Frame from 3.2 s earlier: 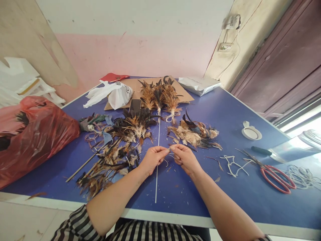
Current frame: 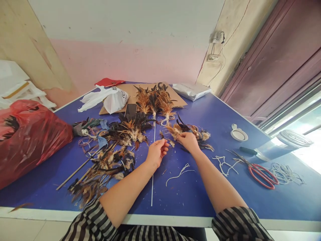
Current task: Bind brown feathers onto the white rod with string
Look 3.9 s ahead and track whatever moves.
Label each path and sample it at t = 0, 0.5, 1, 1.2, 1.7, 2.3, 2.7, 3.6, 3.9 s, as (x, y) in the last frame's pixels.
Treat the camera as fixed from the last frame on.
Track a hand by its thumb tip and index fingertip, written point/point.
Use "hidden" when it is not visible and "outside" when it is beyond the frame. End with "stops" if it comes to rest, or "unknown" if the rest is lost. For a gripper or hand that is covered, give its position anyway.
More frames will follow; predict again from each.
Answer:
small bunch of light brown feathers: (174, 133) (171, 137) (164, 140) (165, 142) (167, 143) (167, 144) (170, 145) (179, 137) (179, 136)
left hand: (164, 139)/(166, 141) (176, 138)/(174, 140) (165, 141)/(163, 141) (165, 142)/(165, 142) (166, 145)/(167, 145) (167, 145)/(167, 143) (168, 146)/(169, 145) (153, 131)/(165, 133) (162, 140)/(158, 146)
right hand: (177, 137)/(178, 140) (177, 142)/(176, 143) (182, 137)/(181, 133) (178, 141)/(177, 144) (170, 147)/(171, 149) (169, 149)/(169, 149) (168, 150)/(167, 151) (177, 141)/(177, 140) (176, 141)/(178, 141)

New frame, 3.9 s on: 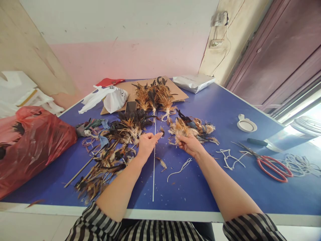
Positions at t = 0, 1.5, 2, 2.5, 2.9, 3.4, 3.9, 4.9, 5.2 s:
small bunch of light brown feathers: (180, 131) (180, 130) (180, 130) (180, 130) (176, 132) (171, 135) (170, 138) (170, 141) (170, 141)
right hand: (177, 136)/(179, 136) (178, 136)/(180, 136) (178, 135)/(180, 136) (178, 135)/(180, 136) (174, 138)/(175, 139) (171, 140)/(170, 140) (170, 142)/(169, 141) (168, 144)/(169, 143) (169, 145)/(170, 143)

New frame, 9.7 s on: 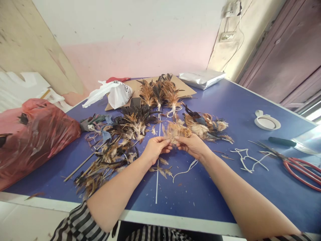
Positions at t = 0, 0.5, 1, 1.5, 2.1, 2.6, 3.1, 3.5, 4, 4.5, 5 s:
small bunch of light brown feathers: (177, 133) (176, 134) (173, 134) (172, 135) (173, 136) (171, 134) (172, 134) (172, 134) (172, 134) (171, 136) (166, 133)
right hand: (175, 138)/(175, 138) (175, 139)/(175, 138) (175, 139)/(175, 138) (176, 138)/(175, 138) (175, 140)/(175, 139) (176, 138)/(176, 137) (177, 137)/(178, 138) (175, 138)/(176, 139) (178, 134)/(179, 136) (175, 135)/(177, 138) (181, 130)/(183, 134)

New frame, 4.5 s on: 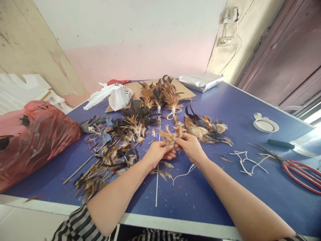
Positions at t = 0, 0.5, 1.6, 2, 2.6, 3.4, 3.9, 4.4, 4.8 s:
small bunch of light brown feathers: (171, 138) (166, 136) (170, 138) (165, 136) (168, 137) (164, 137) stops
left hand: (174, 146)/(175, 148) (172, 143)/(172, 143) (176, 147)/(178, 148) (171, 142)/(172, 144) stops
right hand: (175, 137)/(177, 140) (181, 133)/(183, 136) (174, 138)/(178, 143) (181, 133)/(182, 136) (175, 139)/(178, 142) (174, 139)/(177, 142) (179, 136)/(181, 138) (174, 140)/(178, 143) (175, 140)/(179, 142)

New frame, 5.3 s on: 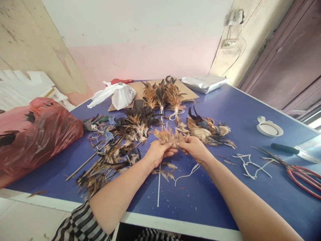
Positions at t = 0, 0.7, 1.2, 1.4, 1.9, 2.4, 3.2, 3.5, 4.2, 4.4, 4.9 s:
small bunch of light brown feathers: (168, 137) (167, 137) (168, 140) (169, 142) (171, 144) (171, 144) (197, 127) (198, 127) (183, 135) (180, 137) (165, 132)
left hand: (174, 143)/(175, 143) (174, 144)/(175, 143) (177, 145)/(176, 147) (179, 147)/(177, 150) (178, 152)/(174, 154) (177, 154)/(174, 157) (180, 154)/(180, 155) (170, 137)/(174, 136) (181, 149)/(183, 147) (181, 151)/(185, 153) (171, 139)/(173, 139)
right hand: (177, 143)/(181, 146) (177, 143)/(177, 145) (175, 143)/(176, 141) (174, 145)/(175, 144) (171, 151)/(170, 145) (169, 151)/(169, 147) (193, 130)/(195, 130) (193, 131)/(195, 130) (178, 142)/(179, 143) (176, 144)/(176, 144) (178, 142)/(181, 126)

